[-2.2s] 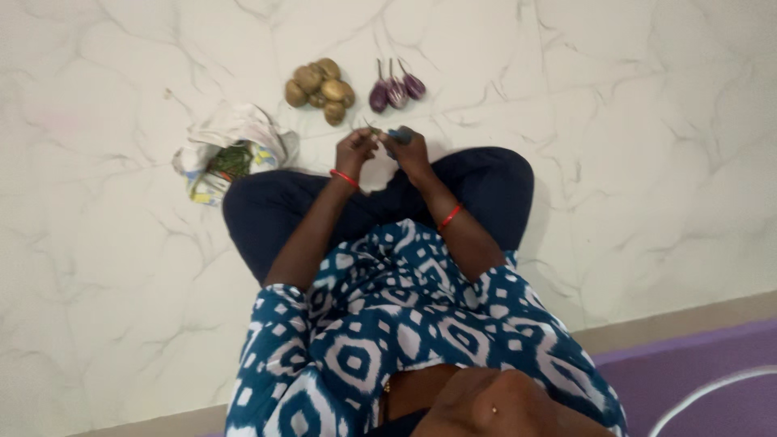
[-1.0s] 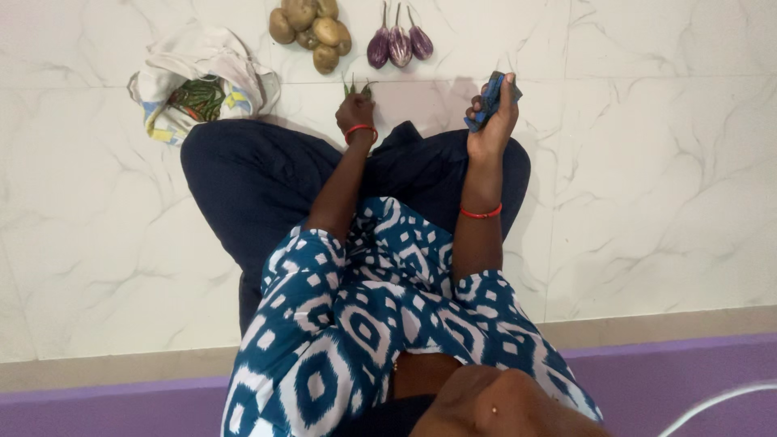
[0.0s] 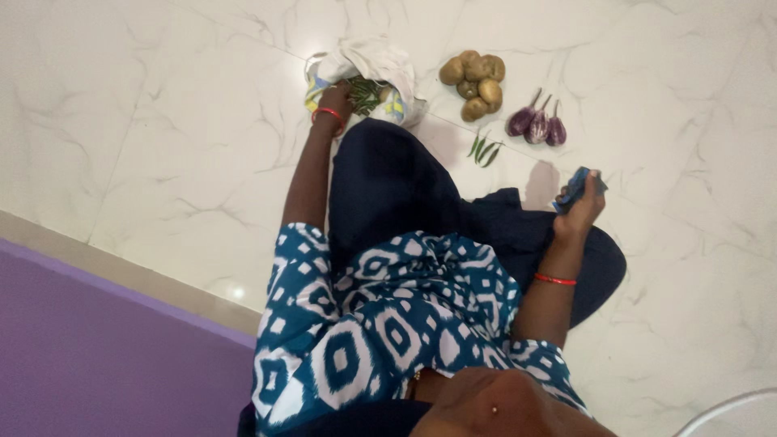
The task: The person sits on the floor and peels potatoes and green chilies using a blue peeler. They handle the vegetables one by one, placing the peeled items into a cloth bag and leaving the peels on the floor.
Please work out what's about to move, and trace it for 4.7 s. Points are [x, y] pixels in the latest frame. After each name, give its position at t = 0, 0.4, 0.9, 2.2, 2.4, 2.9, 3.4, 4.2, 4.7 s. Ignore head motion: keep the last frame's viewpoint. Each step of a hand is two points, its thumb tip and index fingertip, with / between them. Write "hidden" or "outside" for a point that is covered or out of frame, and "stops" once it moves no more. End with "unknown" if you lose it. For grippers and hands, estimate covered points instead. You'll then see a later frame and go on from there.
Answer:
blue checked cloth: [575, 191] [574, 193] [572, 190] [515, 179] [514, 180] [508, 176] [518, 178] [519, 176] [511, 176]
left hand: [352, 96]/[355, 89] [359, 83]/[361, 81] [359, 85]/[363, 86] [500, 156]/[504, 148] [499, 157]/[501, 153] [502, 157]/[498, 154] [499, 147]/[497, 144] [506, 157]/[510, 155] [497, 143]/[499, 140]
right hand: [596, 171]/[585, 174] [594, 172]/[584, 177] [589, 171]/[580, 175] [505, 170]/[512, 167] [505, 170]/[514, 171] [505, 172]/[510, 156] [509, 169]/[516, 167] [512, 166]/[517, 166] [505, 167]/[513, 166]

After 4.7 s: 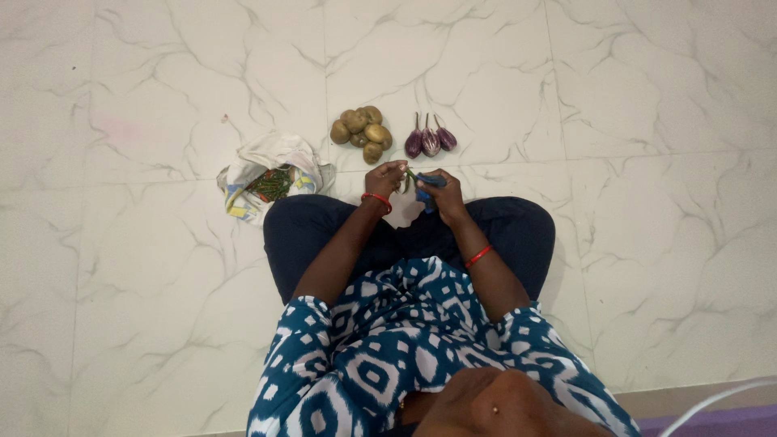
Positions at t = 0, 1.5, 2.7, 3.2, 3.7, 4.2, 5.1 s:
blue checked cloth: [427, 188] [446, 187] [442, 190] [449, 195] [447, 195] stops
white cloth bag: [272, 177] [272, 177] [272, 177] [275, 173] [287, 153] [282, 119] [270, 149]
green chili: [412, 175] [383, 182] stops
left hand: [404, 167]/[405, 164] [378, 179]/[377, 179] [387, 160]/[377, 150] [267, 172]/[264, 127] [265, 94]/[268, 82] [295, 118]/[281, 97] [254, 175]/[241, 163]
right hand: [418, 183]/[424, 179] [446, 167]/[447, 171] [439, 174]/[442, 174] [446, 178]/[449, 177] [443, 178]/[446, 180] [440, 177]/[443, 178] [437, 176]/[440, 177]

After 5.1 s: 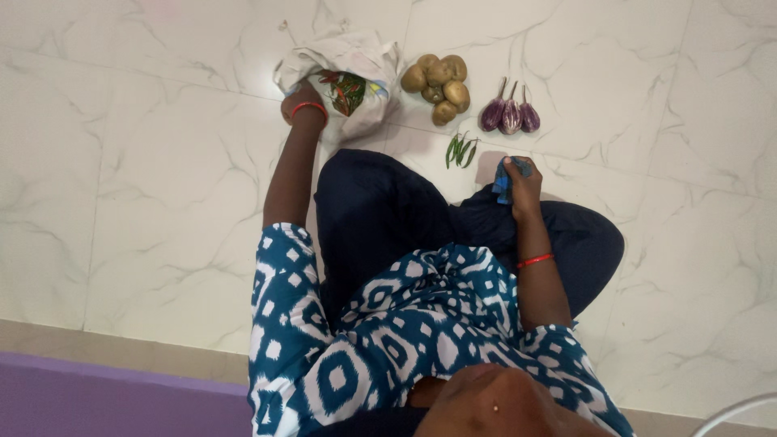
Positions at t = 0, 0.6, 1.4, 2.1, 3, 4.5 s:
blue checked cloth: [506, 178] [506, 177] [502, 176] [476, 173] [481, 168] [483, 165]
left hand: [312, 105]/[302, 89] [342, 99]/[339, 91] [336, 82]/[343, 82] [467, 157]/[466, 156] [473, 155]/[472, 151] [473, 151]/[467, 151]
right hand: [506, 161]/[507, 162] [507, 159]/[509, 161] [504, 159]/[506, 157] [486, 160]/[477, 151] [471, 166]/[475, 157] [490, 154]/[487, 144]

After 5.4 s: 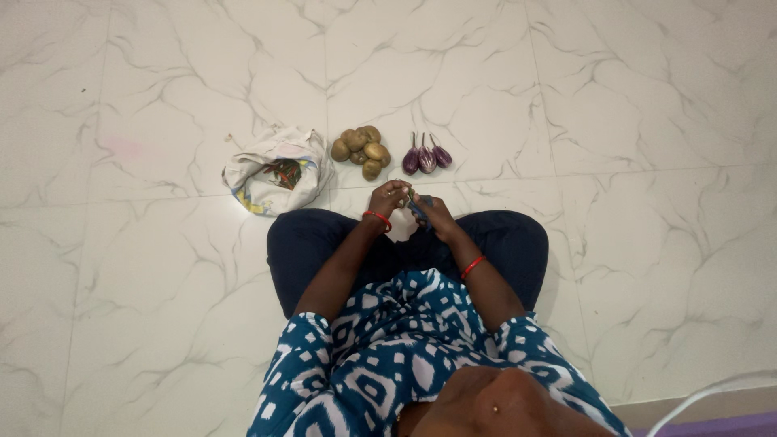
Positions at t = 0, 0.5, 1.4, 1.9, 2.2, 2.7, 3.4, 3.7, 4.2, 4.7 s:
blue checked cloth: [420, 209] [419, 196] [421, 200] [413, 204] [422, 197] [417, 199] [419, 205] [409, 197] [419, 201] [412, 199]
left hand: [406, 188]/[410, 186] [408, 191]/[407, 186] [406, 188]/[410, 186] [389, 178]/[394, 176] [403, 190]/[405, 185] [410, 193]/[406, 191] [403, 188]/[399, 185] [406, 198]/[402, 193] [404, 192]/[407, 182] [405, 191]/[399, 191]
right hand: [415, 196]/[412, 209] [415, 195]/[417, 179] [415, 190]/[411, 197] [406, 202]/[404, 193] [423, 186]/[421, 177] [410, 199]/[408, 188] [419, 187]/[413, 192] [406, 202]/[403, 184] [413, 193]/[410, 197] [414, 189]/[405, 186]

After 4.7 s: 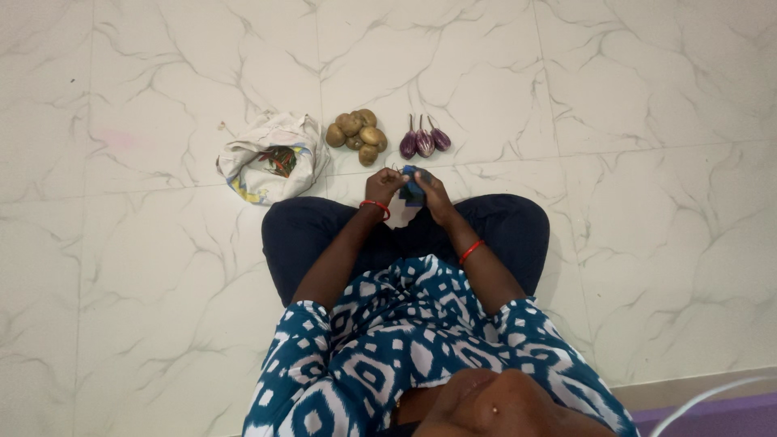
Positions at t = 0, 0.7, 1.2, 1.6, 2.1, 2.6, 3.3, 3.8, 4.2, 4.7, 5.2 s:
blue checked cloth: [414, 186] [420, 193] [416, 183] [415, 187] [424, 189] [410, 192] [413, 194] [425, 187] [428, 186] [484, 167] [502, 166]
green chili: [404, 174] [408, 178] [408, 179] [408, 180] [407, 180] [396, 181] [403, 181] [380, 174] [379, 170] [367, 170] [366, 171]
left hand: [407, 177]/[401, 177] [403, 174]/[408, 171] [404, 180]/[403, 174] [406, 180]/[404, 175] [402, 172]/[401, 171] [387, 166]/[384, 168] [395, 173]/[393, 167] [385, 171]/[377, 162] [387, 172]/[382, 169] [377, 169]/[374, 167] [375, 174]/[361, 172]
right hand: [416, 175]/[407, 172] [413, 181]/[411, 193] [410, 182]/[411, 167] [409, 191]/[406, 170] [413, 182]/[412, 186] [399, 192]/[401, 196] [401, 192]/[404, 197] [419, 176]/[417, 180] [423, 173]/[420, 177] [485, 155]/[484, 151] [507, 153]/[507, 147]

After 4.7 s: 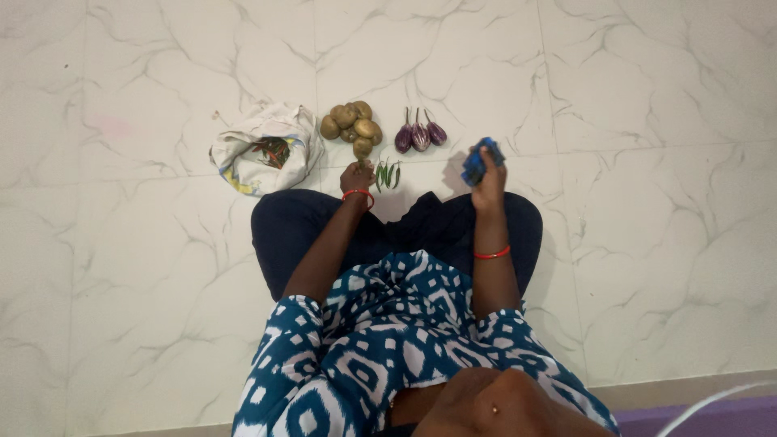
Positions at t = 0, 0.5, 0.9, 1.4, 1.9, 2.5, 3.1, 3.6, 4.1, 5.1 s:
blue checked cloth: [481, 161] [498, 161] [494, 161] [486, 163] [483, 162] [485, 166] [484, 165] [421, 171] [349, 165] [342, 168]
white cloth bag: [267, 148] [267, 148] [267, 148] [267, 148] [267, 148] [267, 148] [267, 148] [267, 148] [267, 148] [290, 164]
orange-red chili: hidden hidden hidden hidden hidden hidden [268, 152] [348, 161] hidden hidden
left hand: [373, 162]/[369, 159] [370, 166]/[357, 164] [361, 169]/[359, 164] [373, 175]/[369, 172] [290, 141]/[287, 136] [261, 142]/[265, 131] [258, 138]/[261, 132] [337, 153]/[332, 139] [306, 154]/[296, 141] [228, 127]/[220, 132]
right hand: [482, 149]/[481, 145] [504, 147]/[505, 141] [500, 151]/[499, 145] [490, 152]/[490, 146] [487, 149]/[487, 144] [485, 153]/[486, 146] [481, 154]/[484, 146] [418, 161]/[425, 145] [340, 157]/[337, 149] [331, 134]/[315, 138]

